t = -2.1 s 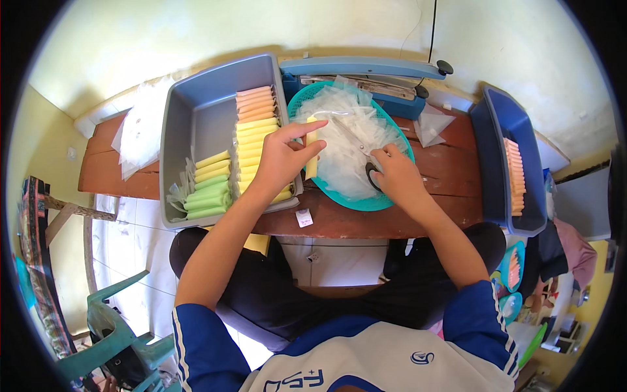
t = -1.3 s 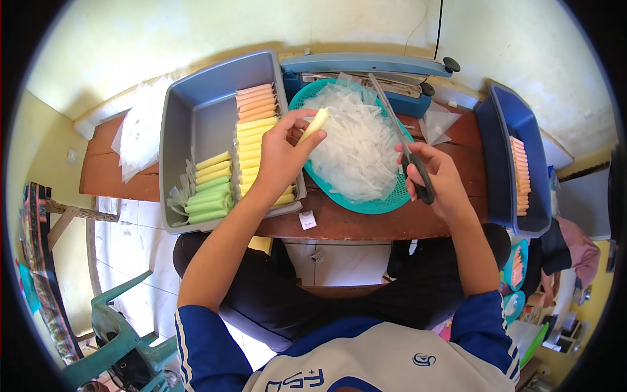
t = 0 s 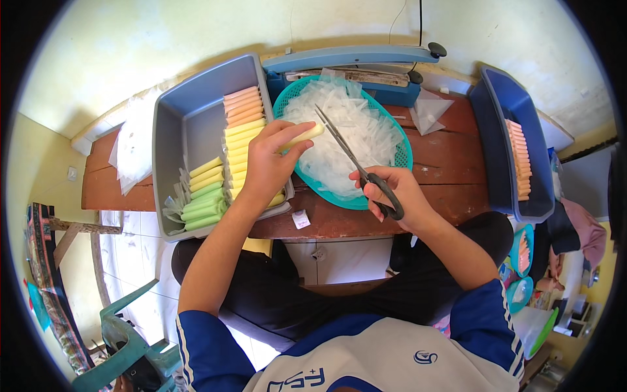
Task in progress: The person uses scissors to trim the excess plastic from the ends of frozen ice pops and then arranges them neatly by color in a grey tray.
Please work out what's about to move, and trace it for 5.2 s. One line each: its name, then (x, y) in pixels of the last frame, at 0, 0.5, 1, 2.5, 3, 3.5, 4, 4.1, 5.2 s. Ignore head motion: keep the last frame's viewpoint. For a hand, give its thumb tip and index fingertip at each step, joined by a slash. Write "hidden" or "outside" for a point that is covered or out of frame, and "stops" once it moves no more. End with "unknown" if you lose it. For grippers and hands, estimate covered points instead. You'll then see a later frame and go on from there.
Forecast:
black-handled scissors: (360, 169) (360, 169) (368, 168) hidden (364, 146) stops
yellow ice pop: (302, 136) (303, 138) (298, 135) (249, 152) (250, 170) (254, 173) stops
left hand: (309, 146)/(311, 125) (308, 146)/(313, 126) (301, 143)/(305, 123) (241, 164)/(240, 149) (235, 179)/(240, 169) (239, 181)/(242, 174) (238, 181)/(239, 179) (239, 180)/(240, 179) (195, 165)/(198, 154)
right hand: (361, 188)/(352, 180) (359, 187)/(353, 178) (360, 187)/(359, 176) (255, 154)/(250, 144) (265, 167)/(264, 162) (275, 171)/(272, 170) (280, 167)/(270, 171) (280, 168)/(270, 171) (224, 156)/(226, 155)

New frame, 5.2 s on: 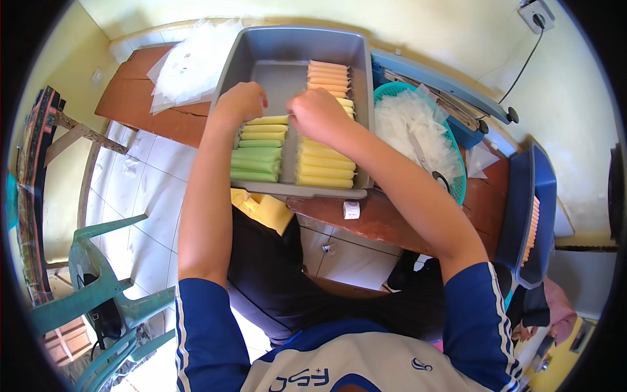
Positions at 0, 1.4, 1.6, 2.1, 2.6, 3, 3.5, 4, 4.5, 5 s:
black-handled scissors: (424, 166) hidden (426, 168) (425, 162) (461, 176) (443, 190) (437, 193) (439, 194) stops
yellow ice pop: (266, 121) (394, 141) (393, 147) (383, 147) (390, 129) (390, 128) (390, 126) (386, 134) stops
left hand: (256, 113)/(262, 104) (395, 127)/(395, 121) (397, 142)/(401, 133) (390, 151)/(395, 114) (393, 141)/(401, 108) (394, 139)/(405, 113) (389, 134)/(404, 114) (389, 145)/(411, 136) (388, 148)/(412, 139) (388, 148)/(411, 141)
right hand: (296, 117)/(298, 118) (410, 171)/(416, 149) (430, 184)/(436, 170) (433, 185)/(437, 165) (458, 195)/(455, 176) (454, 216)/(430, 200) (439, 217)/(425, 204) (438, 211)/(423, 201) stops

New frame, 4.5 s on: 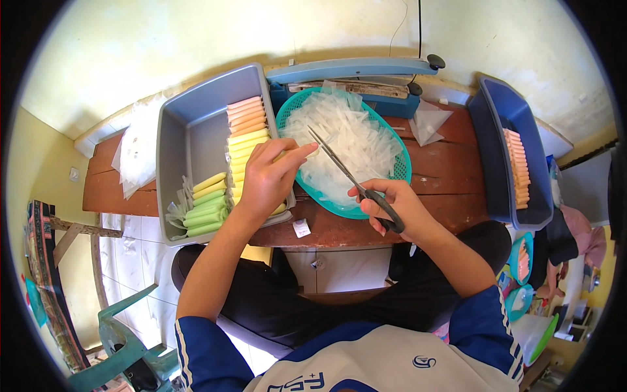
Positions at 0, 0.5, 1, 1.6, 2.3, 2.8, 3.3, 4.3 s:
black-handled scissors: (358, 185) (359, 186) (364, 187) (366, 159) (357, 162) stops
yellow ice pop: (289, 154) (288, 154) (287, 153) (290, 146) (251, 146) (248, 156) (255, 166) (254, 171)
left hand: (300, 162)/(313, 146) (300, 161)/(314, 147) (296, 159)/(312, 145) (295, 153)/(294, 128) (250, 137)/(252, 123) (241, 160)/(240, 154) (240, 176)/(241, 171) (238, 180)/(239, 176)
right hand: (357, 206)/(352, 198) (359, 206)/(354, 198) (360, 208)/(358, 197) (378, 174)/(377, 155) (291, 138)/(290, 120) (258, 154)/(257, 145) (271, 171)/(272, 168) (278, 168)/(272, 171)

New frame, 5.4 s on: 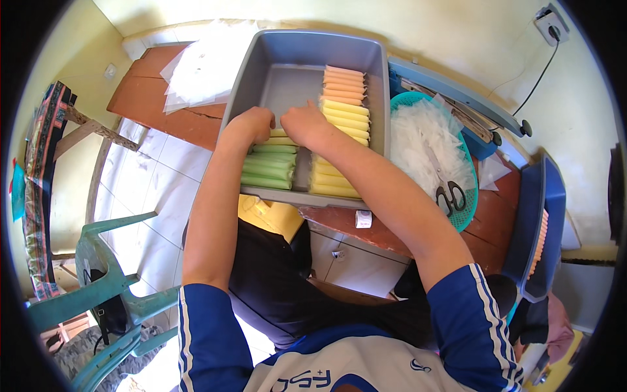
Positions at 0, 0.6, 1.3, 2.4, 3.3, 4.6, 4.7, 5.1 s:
black-handled scissors: (441, 179) (440, 180) (438, 180) (464, 191) (444, 191) (453, 182) (453, 180) (447, 177)
yellow ice pop: (277, 133) (350, 104) (425, 161) (416, 131) (418, 146) (419, 141) (416, 141) (411, 138)
left hand: (258, 133)/(270, 127) (334, 112)/(336, 104) (418, 157)/(426, 135) (405, 139)/(415, 111) (404, 150)/(428, 138) (400, 146)/(424, 128) (400, 147)/(418, 122) (401, 143)/(405, 123)
right hand: (295, 129)/(293, 131) (355, 109)/(356, 96) (443, 199)/(449, 188) (465, 212)/(456, 195) (442, 212)/(435, 203) (442, 197)/(456, 184) (445, 195)/(459, 181) (447, 196)/(455, 185)

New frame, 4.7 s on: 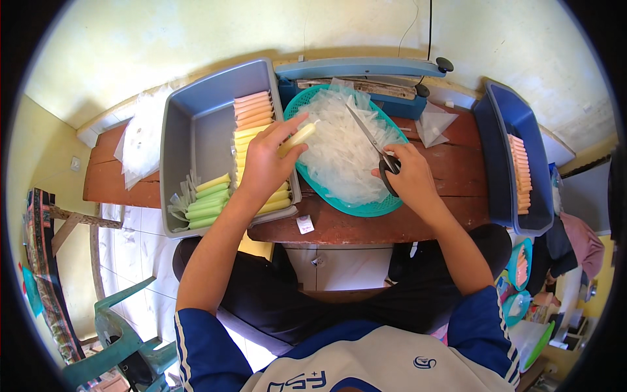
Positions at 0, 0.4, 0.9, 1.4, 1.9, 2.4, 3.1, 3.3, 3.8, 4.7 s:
black-handled scissors: (380, 153) (376, 153) (361, 149) stops
yellow ice pop: (298, 138) (293, 137) (283, 133) (254, 151) (249, 139) (260, 158) (259, 159) (258, 159) (259, 159) hidden
left hand: (303, 147)/(306, 118) (301, 144)/(297, 124) (287, 129)/(290, 114) (266, 145)/(266, 137) (233, 138)/(235, 135) (243, 162)/(244, 159) (241, 169)/(245, 161) (241, 169)/(245, 156) (243, 169)/(246, 156) (205, 178)/(208, 170)
right hand: (376, 171)/(387, 151) (383, 170)/(387, 157) (356, 171)/(357, 155) (275, 147)/(271, 133) (269, 142)/(263, 131) (281, 154)/(274, 150) (287, 153)/(279, 158) (287, 153)/(281, 159) (287, 152)/(280, 158) (232, 169)/(231, 170)

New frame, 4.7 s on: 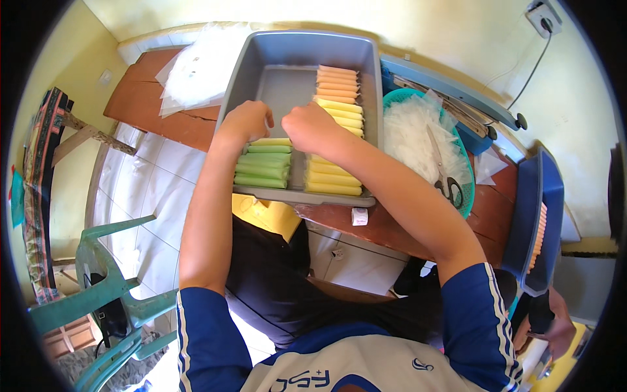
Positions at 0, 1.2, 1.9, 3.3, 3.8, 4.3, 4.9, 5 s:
black-handled scissors: (442, 173) hidden (432, 171) (454, 196) (450, 196) stops
yellow ice pop: (271, 142) (388, 115) (422, 157) (413, 137) (421, 143) (421, 145) hidden hidden
left hand: (263, 133)/(268, 126) (375, 120)/(382, 107) (416, 161)/(419, 136) (400, 143)/(411, 126) (403, 147)/(420, 138) (404, 150)/(419, 140) unknown
right hand: (297, 135)/(295, 135) (390, 133)/(396, 120) (434, 192)/(441, 182) (466, 219)/(443, 201) (458, 215)/(440, 201) (456, 215)/(439, 202) stops

